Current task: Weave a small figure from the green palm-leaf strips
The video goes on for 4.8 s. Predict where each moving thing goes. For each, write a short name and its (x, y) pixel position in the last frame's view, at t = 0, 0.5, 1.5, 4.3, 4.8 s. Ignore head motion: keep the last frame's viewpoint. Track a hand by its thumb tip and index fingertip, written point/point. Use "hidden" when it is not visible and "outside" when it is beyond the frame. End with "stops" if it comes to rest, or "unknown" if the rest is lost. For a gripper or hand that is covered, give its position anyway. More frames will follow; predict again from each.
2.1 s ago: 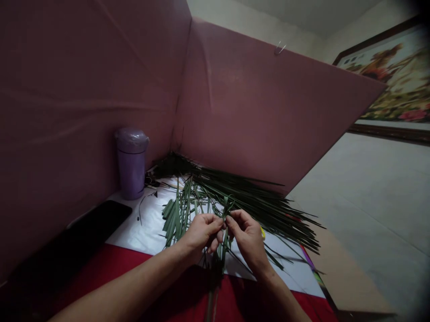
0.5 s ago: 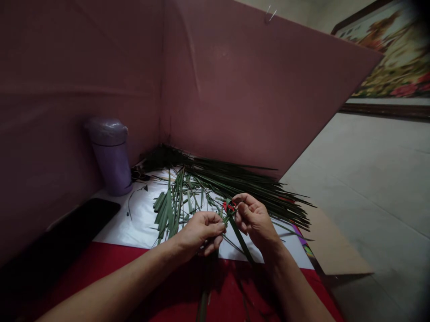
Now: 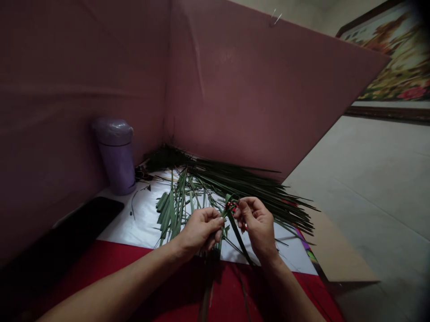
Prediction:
partly woven green palm-leaf strip: (226, 212) (226, 212) (225, 211) (223, 221) (226, 217)

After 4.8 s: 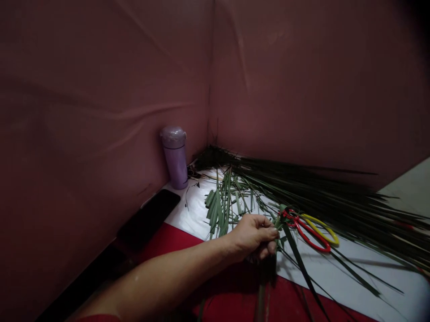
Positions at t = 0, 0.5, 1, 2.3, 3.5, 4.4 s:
left hand: (281, 233)/(274, 237) (277, 222)/(270, 230) (280, 225)/(275, 235) (276, 221)/(271, 228) (278, 225)/(272, 231) (275, 222)/(271, 230)

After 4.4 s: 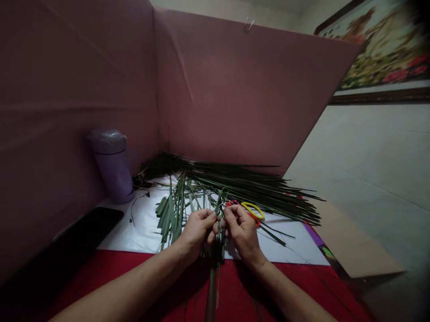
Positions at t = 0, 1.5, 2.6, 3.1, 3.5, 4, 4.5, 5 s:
partly woven green palm-leaf strip: (220, 212) (221, 213) (222, 213) (222, 212) (220, 211) (214, 200) (218, 200) (222, 200)
left hand: (220, 212)/(218, 221) (221, 214)/(218, 225) (223, 214)/(220, 223) (222, 213)/(219, 222) (220, 212)/(218, 221) (215, 205)/(213, 214) (217, 207)/(217, 216) (218, 208)/(217, 217)
right hand: (227, 210)/(225, 215) (225, 215)/(226, 211) (227, 213)/(228, 211) (226, 211)/(227, 212) (221, 212)/(225, 223) (222, 215)/(221, 227) (236, 193)/(234, 200) (231, 187)/(234, 189)

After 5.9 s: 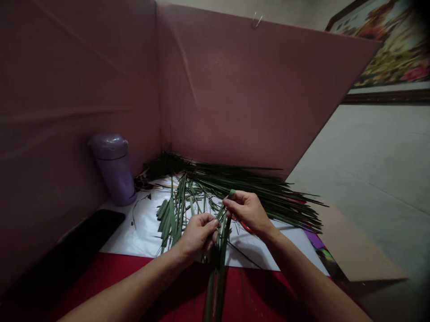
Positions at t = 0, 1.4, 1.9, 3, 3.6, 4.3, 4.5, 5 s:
partly woven green palm-leaf strip: (223, 214) (212, 203) (215, 205) (214, 208) (218, 212) (221, 218) stops
left hand: (221, 219)/(217, 229) (211, 211)/(209, 219) (215, 215)/(213, 223) (214, 213)/(213, 221) (217, 217)/(217, 226) (222, 224)/(226, 235) (224, 226)/(227, 236) (226, 226)/(229, 240)
right hand: (223, 199)/(224, 204) (239, 202)/(237, 206) (237, 197)/(235, 197) (241, 205)/(243, 213) (220, 207)/(223, 212) (225, 211)/(226, 215) (225, 212)/(226, 214) (224, 215)/(225, 217)

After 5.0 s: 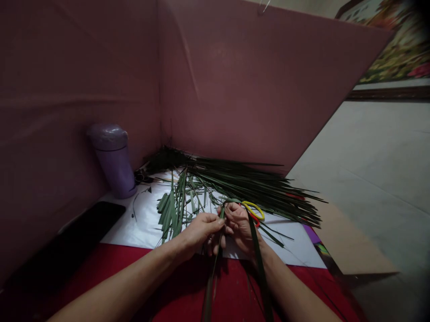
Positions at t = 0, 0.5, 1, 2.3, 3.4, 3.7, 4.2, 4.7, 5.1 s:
partly woven green palm-leaf strip: (223, 214) (221, 215) (216, 220) (222, 212) stops
left hand: (227, 220)/(230, 233) (225, 218)/(226, 232) (226, 219)/(221, 235) (225, 219)/(224, 228) (221, 218)/(222, 225) (223, 218)/(223, 226) stops
right hand: (225, 208)/(225, 211) (223, 212)/(225, 215) (222, 210)/(226, 215) (224, 210)/(225, 212) (239, 203)/(231, 195) (241, 197)/(233, 194) (233, 208)/(225, 205) (232, 207)/(228, 207) (236, 201)/(229, 201)

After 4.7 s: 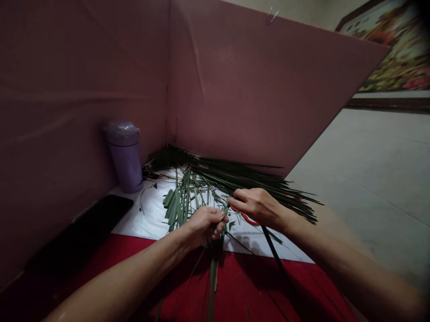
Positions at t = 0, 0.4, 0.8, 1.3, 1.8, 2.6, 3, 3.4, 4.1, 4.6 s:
left hand: (228, 216)/(228, 222) (229, 216)/(228, 222) (228, 213)/(229, 220) (228, 211)/(229, 221) (230, 215)/(230, 220) (224, 207)/(224, 211) (227, 209)/(227, 214) (231, 216)/(229, 222) stops
right hand: (237, 203)/(232, 203) (240, 198)/(233, 198) (241, 198)/(234, 196) (240, 201)/(232, 201) (240, 202)/(237, 205) (234, 212)/(234, 213) (238, 204)/(237, 206) (234, 197)/(235, 201) (234, 205)/(231, 205) (234, 202)/(233, 205)

